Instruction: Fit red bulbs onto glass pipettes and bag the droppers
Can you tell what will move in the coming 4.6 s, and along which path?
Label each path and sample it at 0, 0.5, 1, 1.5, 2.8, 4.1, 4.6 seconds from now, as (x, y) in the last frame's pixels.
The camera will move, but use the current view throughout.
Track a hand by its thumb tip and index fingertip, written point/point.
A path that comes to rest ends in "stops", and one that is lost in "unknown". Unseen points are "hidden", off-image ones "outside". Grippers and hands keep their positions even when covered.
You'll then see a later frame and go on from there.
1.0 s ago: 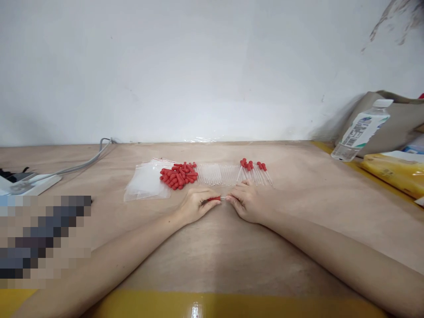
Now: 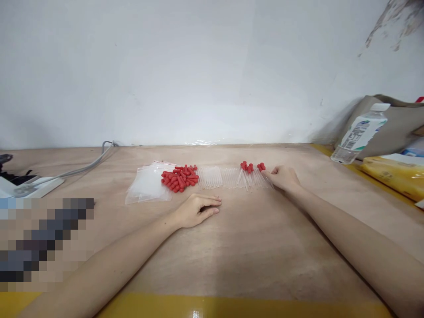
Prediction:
clear glass pipette: hidden hidden hidden (245, 179) (240, 180) (229, 197) (228, 196)
left hand: (218, 211)/(225, 205) (218, 211)/(225, 205) (218, 211)/(226, 205) (215, 202)/(215, 204) (207, 192)/(208, 192) (217, 197)/(220, 196) (220, 199)/(222, 197)
right hand: (264, 172)/(272, 179) (262, 177)/(264, 180) (263, 178)/(266, 183) (247, 180)/(249, 183) (246, 184)/(242, 185) (235, 200)/(230, 202) (235, 198)/(231, 201)

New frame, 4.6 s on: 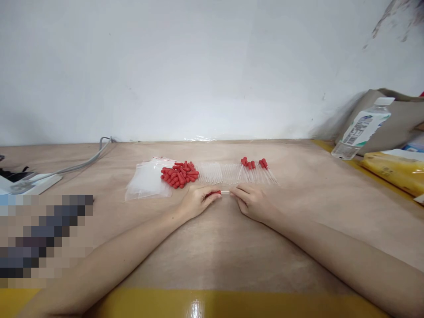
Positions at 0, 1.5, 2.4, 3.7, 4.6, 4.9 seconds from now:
red rubber bulb: (215, 192) (230, 169) (270, 168) hidden hidden hidden
clear glass pipette: (228, 192) (245, 175) (278, 176) hidden hidden hidden
left hand: (220, 195)/(222, 193) (214, 195)/(216, 181) (214, 195)/(217, 195) (198, 160)/(190, 160) (197, 163)/(188, 158) (196, 162)/(188, 160)
right hand: (236, 194)/(231, 197) (246, 176)/(246, 181) (267, 171)/(268, 175) (264, 176)/(267, 183) (254, 174)/(252, 172) (254, 175)/(251, 171)

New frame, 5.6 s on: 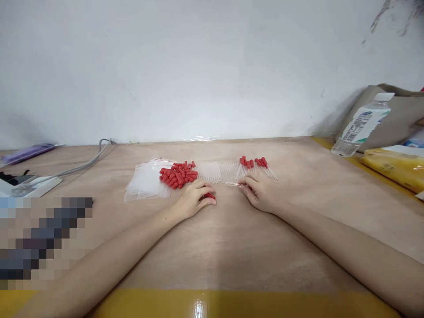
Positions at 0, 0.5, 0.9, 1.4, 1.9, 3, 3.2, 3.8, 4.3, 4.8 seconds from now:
red rubber bulb: (209, 195) (211, 193) (215, 199) (214, 199) (214, 194) (214, 198) (214, 196) (259, 157) (270, 167) (265, 168)
clear glass pipette: (235, 185) (227, 193) (229, 198) (228, 197) (230, 194) (227, 197) (225, 196) (270, 169) hidden hidden
left hand: (218, 202)/(218, 192) (218, 198)/(215, 196) (220, 204)/(221, 200) (221, 203)/(221, 200) (219, 199)/(222, 194) (221, 203)/(223, 197) (220, 201)/(223, 196) (218, 200)/(215, 202) stops
right hand: (243, 187)/(238, 187) (234, 197)/(232, 197) (235, 198)/(231, 200) (235, 197)/(232, 199) (237, 195)/(235, 196) (229, 195)/(234, 205) (228, 195)/(234, 204) (264, 163)/(269, 170) (262, 168)/(268, 177) (261, 172)/(264, 174)

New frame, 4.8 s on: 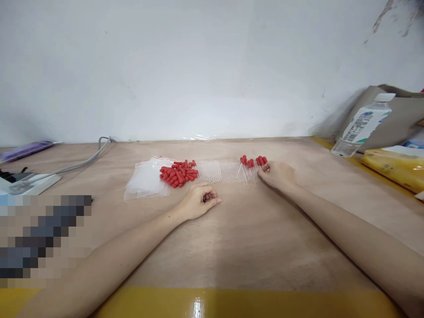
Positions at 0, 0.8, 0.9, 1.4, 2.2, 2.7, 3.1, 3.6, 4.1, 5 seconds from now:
red rubber bulb: hidden hidden hidden hidden (209, 188) (211, 189) (216, 197) (212, 192) (212, 195) (229, 170)
clear glass pipette: hidden (236, 177) (232, 185) (229, 193) (227, 187) (226, 189) (227, 194) (227, 192) (227, 195) (241, 185)
left hand: (220, 200)/(215, 202) (210, 183)/(208, 187) (201, 171)/(202, 171) (198, 159)/(188, 157) (215, 192)/(214, 190) (217, 193)/(217, 192) (219, 199)/(221, 200) (218, 197)/(219, 193) (220, 200)/(220, 197) (215, 195)/(215, 181)
right hand: (262, 172)/(264, 173) (245, 180)/(248, 183) (242, 187)/(245, 189) (232, 198)/(235, 194) (235, 189)/(230, 190) (232, 192)/(229, 194) (233, 193)/(229, 196) (233, 194)/(231, 194) (231, 195)/(230, 198) (240, 182)/(241, 189)

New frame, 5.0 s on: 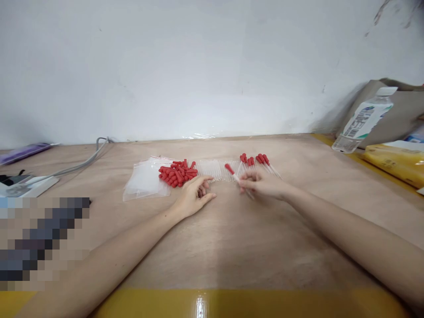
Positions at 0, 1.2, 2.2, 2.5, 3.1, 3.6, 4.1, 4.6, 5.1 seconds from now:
red rubber bulb: (229, 169) (262, 167) hidden hidden hidden hidden hidden hidden hidden
red rubber bulb: hidden hidden hidden (193, 162) (210, 184) (212, 188) (215, 193) (212, 190) (214, 194)
clear glass pipette: hidden hidden (234, 178) (236, 182) (235, 183) (228, 188) (227, 192) (228, 189) (228, 193)
left hand: (215, 194)/(215, 180) (216, 195)/(218, 192) (192, 160)/(194, 161) (192, 163)/(193, 164) (214, 188)/(210, 184) (217, 192)/(215, 185) (219, 197)/(222, 196) (219, 195)/(220, 190) (219, 198)/(222, 194)
right hand: (240, 181)/(242, 188) (260, 170)/(264, 178) (241, 183)/(234, 180) (242, 183)/(238, 185) (240, 186)/(238, 186) (233, 190)/(228, 189) (232, 192)/(225, 194) (236, 191)/(229, 190) (233, 194)/(229, 195)

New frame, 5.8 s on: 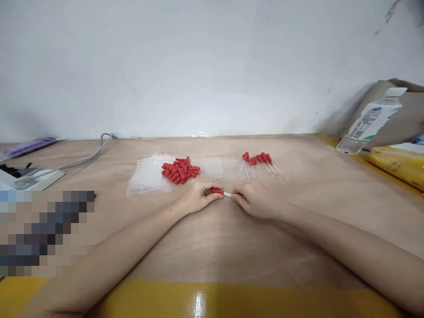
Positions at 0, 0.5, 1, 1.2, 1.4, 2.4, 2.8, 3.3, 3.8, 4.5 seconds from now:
red rubber bulb: (217, 191) (269, 158) (262, 164) (263, 165) (266, 164) hidden hidden hidden hidden hidden
clear glass pipette: (230, 195) (277, 169) hidden hidden hidden hidden hidden hidden hidden hidden
clear glass pipette: hidden hidden hidden hidden hidden hidden (234, 179) (228, 190) (228, 191) (230, 185)
left hand: (222, 195)/(224, 188) (220, 193)/(221, 185) (220, 193)/(221, 187) (219, 193)/(221, 187) (220, 193)/(221, 187) (220, 193)/(222, 188) (202, 173)/(201, 174) (191, 158)/(186, 157) unknown
right hand: (234, 195)/(239, 203) (267, 162)/(272, 169) (256, 166)/(261, 170) (257, 168)/(261, 171) (260, 165)/(263, 168) (255, 163)/(262, 172) (243, 182)/(245, 185) (235, 195)/(236, 190) (233, 191)/(236, 192) (239, 187)/(231, 187)

